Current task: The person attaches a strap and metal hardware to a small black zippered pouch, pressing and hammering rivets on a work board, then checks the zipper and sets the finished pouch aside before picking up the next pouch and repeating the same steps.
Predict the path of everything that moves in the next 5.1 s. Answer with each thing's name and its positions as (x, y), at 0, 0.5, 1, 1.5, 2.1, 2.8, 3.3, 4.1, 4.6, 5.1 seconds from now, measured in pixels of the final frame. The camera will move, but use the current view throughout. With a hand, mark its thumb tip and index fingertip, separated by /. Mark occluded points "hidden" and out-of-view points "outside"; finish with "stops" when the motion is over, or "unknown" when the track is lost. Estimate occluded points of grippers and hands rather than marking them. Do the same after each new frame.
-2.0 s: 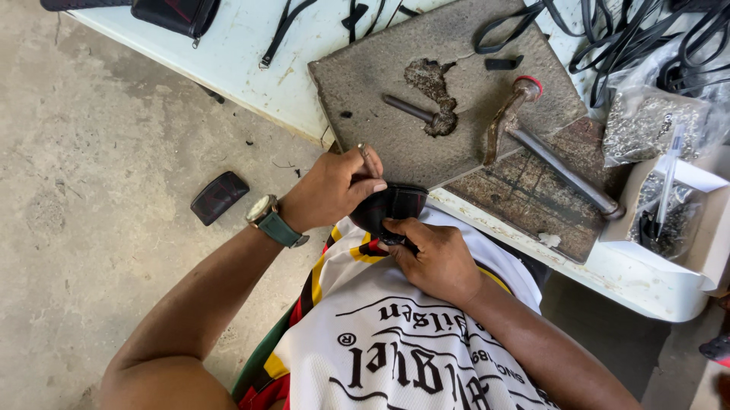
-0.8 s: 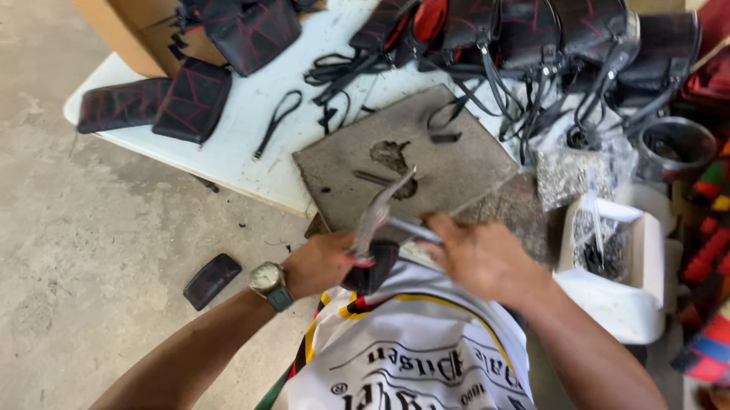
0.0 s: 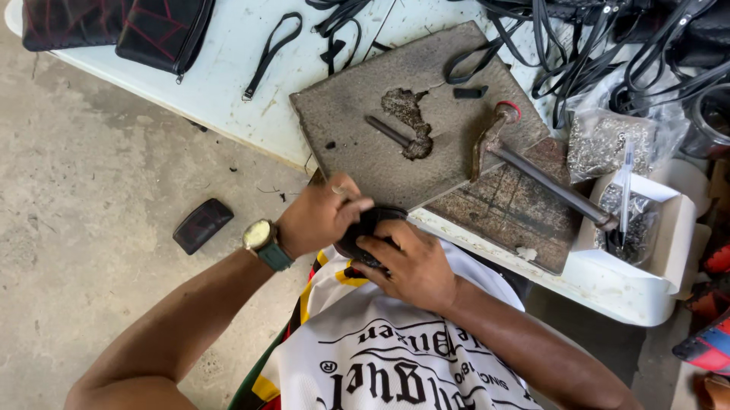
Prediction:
black zippered pouch with red stitching: (370, 232) (362, 226) (357, 226) (353, 222) (359, 228) (369, 229) (356, 227) (351, 226) (352, 220) (383, 251)
hammer with red-rimmed head: (534, 173) (534, 173) (534, 173) (534, 173) (534, 173) (544, 144) (426, 209) (510, 176) (526, 189) (526, 189)
thin metal hole punch: (342, 194) (351, 145) (344, 147) (352, 159) (348, 181) (362, 196) (351, 198) (333, 201) (340, 171) (390, 82)
left hand: (367, 202)/(356, 195) (368, 152)/(353, 158) (364, 163)/(356, 165) (368, 174)/(359, 169) (366, 205)/(358, 195) (367, 214)/(360, 205) (349, 217)/(358, 209) (345, 214)/(344, 201) (355, 180)/(338, 180) (395, 111)/(360, 111)
right hand: (361, 275)/(365, 246) (374, 268)/(368, 249) (367, 262)/(358, 250) (358, 254)/(344, 243) (356, 257)/(346, 245) (541, 161)/(555, 151) (445, 216)/(453, 195) (500, 194)/(510, 160) (350, 263)/(332, 250) (412, 284)/(429, 261)

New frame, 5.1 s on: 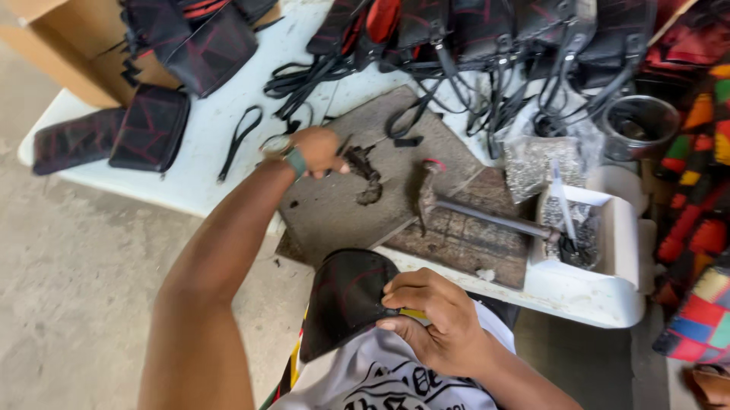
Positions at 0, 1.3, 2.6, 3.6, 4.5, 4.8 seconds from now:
black zippered pouch with red stitching: (348, 296) (457, 176) (415, 192) (384, 187) (390, 202) (386, 204)
left hand: (353, 169)/(323, 174) (459, 204)/(477, 143) (429, 193)/(409, 168) (385, 179)/(372, 154) (388, 197)/(381, 172) (386, 199)/(378, 172)
right hand: (381, 324)/(390, 299) (544, 161)/(535, 156) (436, 205)/(465, 186) (547, 165)/(542, 161) (486, 196)/(489, 187) (418, 195)/(424, 181)

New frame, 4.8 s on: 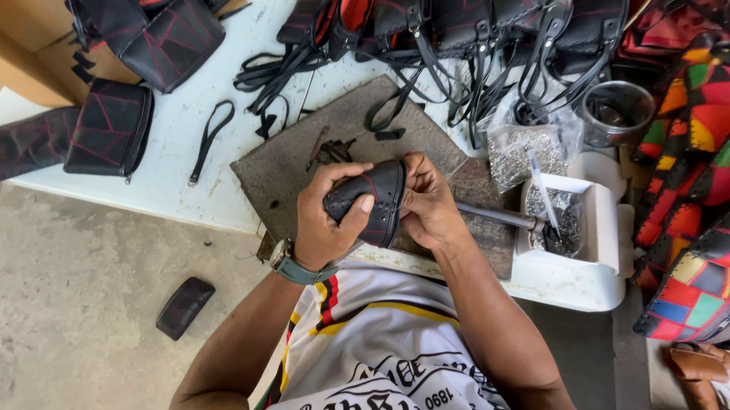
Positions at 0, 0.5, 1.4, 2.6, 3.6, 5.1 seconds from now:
black zippered pouch with red stitching: (370, 202) (364, 201) (364, 205) (365, 201) (341, 219) (333, 176)
left hand: (369, 197)/(359, 169) (363, 194)/(354, 166) (362, 201)/(353, 170) (362, 193)/(354, 170) (348, 276)/(342, 263) (340, 226)/(329, 209)
right hand: (402, 190)/(408, 175) (396, 193)/(414, 182) (394, 198)/(406, 192) (397, 200)/(413, 185) (433, 209)/(448, 188) (471, 91)/(470, 81)

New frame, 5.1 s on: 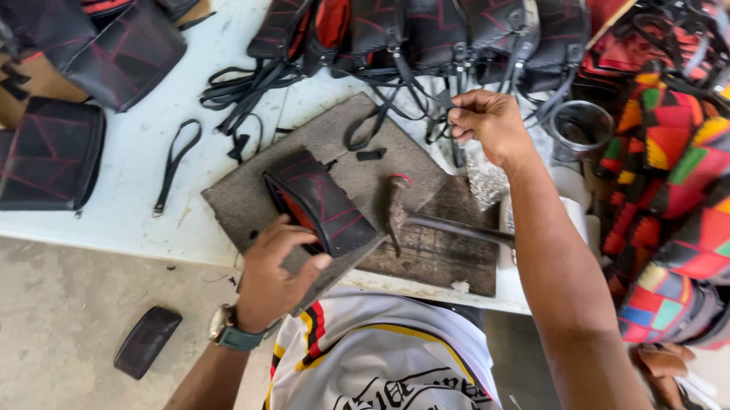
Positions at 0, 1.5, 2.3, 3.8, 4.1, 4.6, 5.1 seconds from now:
black wrist strap with metal ring: (176, 164) hidden (166, 151) (400, 220) (404, 222) (401, 232) (414, 238)
small black leather tab: (445, 101) (449, 210) (428, 194) (440, 186) (439, 205) (464, 201) (451, 214)
left hand: (328, 254)/(314, 236) (233, 97)/(225, 100) (163, 169)/(152, 164) (398, 182)/(401, 179) (410, 192)/(411, 188) (404, 192)/(404, 186) (414, 205)/(413, 198)
right hand: (448, 110)/(446, 100) (450, 207)/(452, 194) (423, 207)/(427, 196) (440, 203)/(443, 174) (435, 206)/(447, 187) (468, 200)/(476, 189) (440, 226)/(449, 215)

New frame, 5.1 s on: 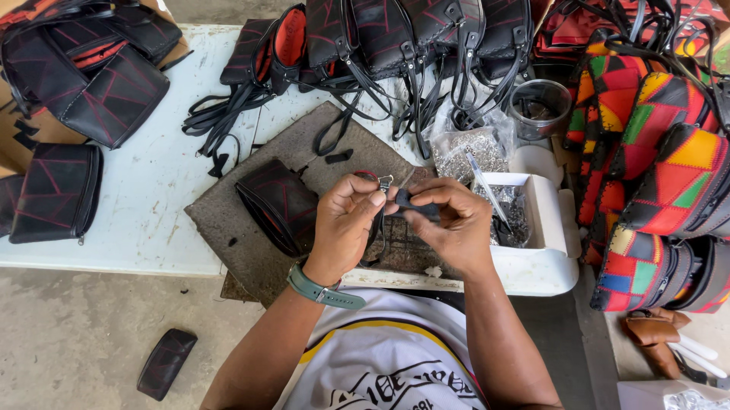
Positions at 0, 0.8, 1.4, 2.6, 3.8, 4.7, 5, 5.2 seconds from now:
black wrist strap with metal ring: (376, 228) (378, 243) (394, 220) (403, 245) (362, 271) (379, 266) (379, 275) (387, 247)
small black leather tab: (415, 203) (409, 214) (411, 216) (425, 240) (420, 236) (421, 240) (424, 238) (441, 239)
left hand: (379, 198)/(378, 192) (387, 214)/(394, 205) (396, 227)/(394, 212) (407, 258)/(404, 239) (383, 248)/(386, 228) (403, 255)/(405, 235) (409, 250)/(411, 232) (413, 254)/(412, 238)
right hand: (407, 216)/(413, 203) (414, 225)/(419, 218) (409, 223)/(417, 220) (418, 248)/(447, 248) (403, 245)/(413, 236) (419, 245)/(427, 236) (424, 246)/(432, 237) (423, 246)/(434, 238)

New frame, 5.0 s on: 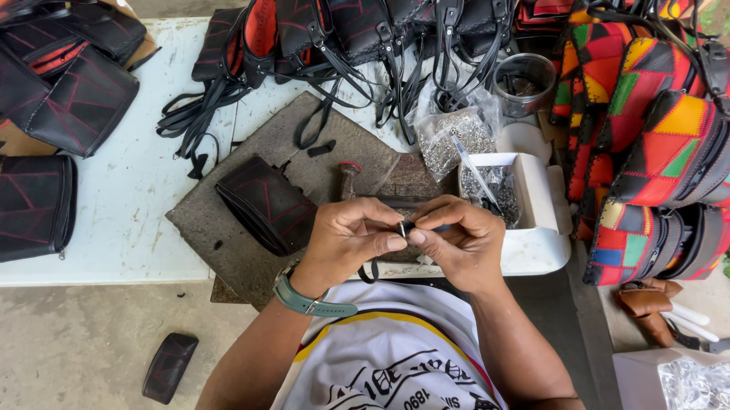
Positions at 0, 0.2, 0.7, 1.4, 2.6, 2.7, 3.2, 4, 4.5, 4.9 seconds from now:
black zippered pouch with red stitching: (266, 205) (266, 205) (266, 205) (266, 205) (266, 205) (266, 205) (275, 206) (337, 177) (325, 166) (331, 171)
black wrist strap with metal ring: (370, 268) (375, 239) (381, 235) (388, 285) (383, 260) (378, 270) (334, 272) (403, 254) (404, 257) (398, 260)
small black leather tab: (413, 227) (430, 226) (437, 235) (416, 237) (389, 217) (385, 226) (385, 223) (365, 203) (372, 208) (365, 215)
left hand: (399, 240)/(399, 222) (403, 244)/(401, 228) (406, 240)/(406, 218) (406, 248)/(407, 229) (388, 226)/(392, 207) (384, 232)/(385, 211) (281, 243)/(264, 249) (325, 193)/(326, 210) (345, 205)/(343, 204) (353, 210)/(343, 219)
right hand: (414, 235)/(421, 225) (413, 234)/(423, 225) (421, 243)/(438, 229) (417, 244)/(433, 243) (403, 240)/(403, 212) (390, 252)/(388, 223) (375, 232)/(372, 218) (378, 203)/(382, 194) (379, 214)/(383, 210) (372, 217)/(384, 214)

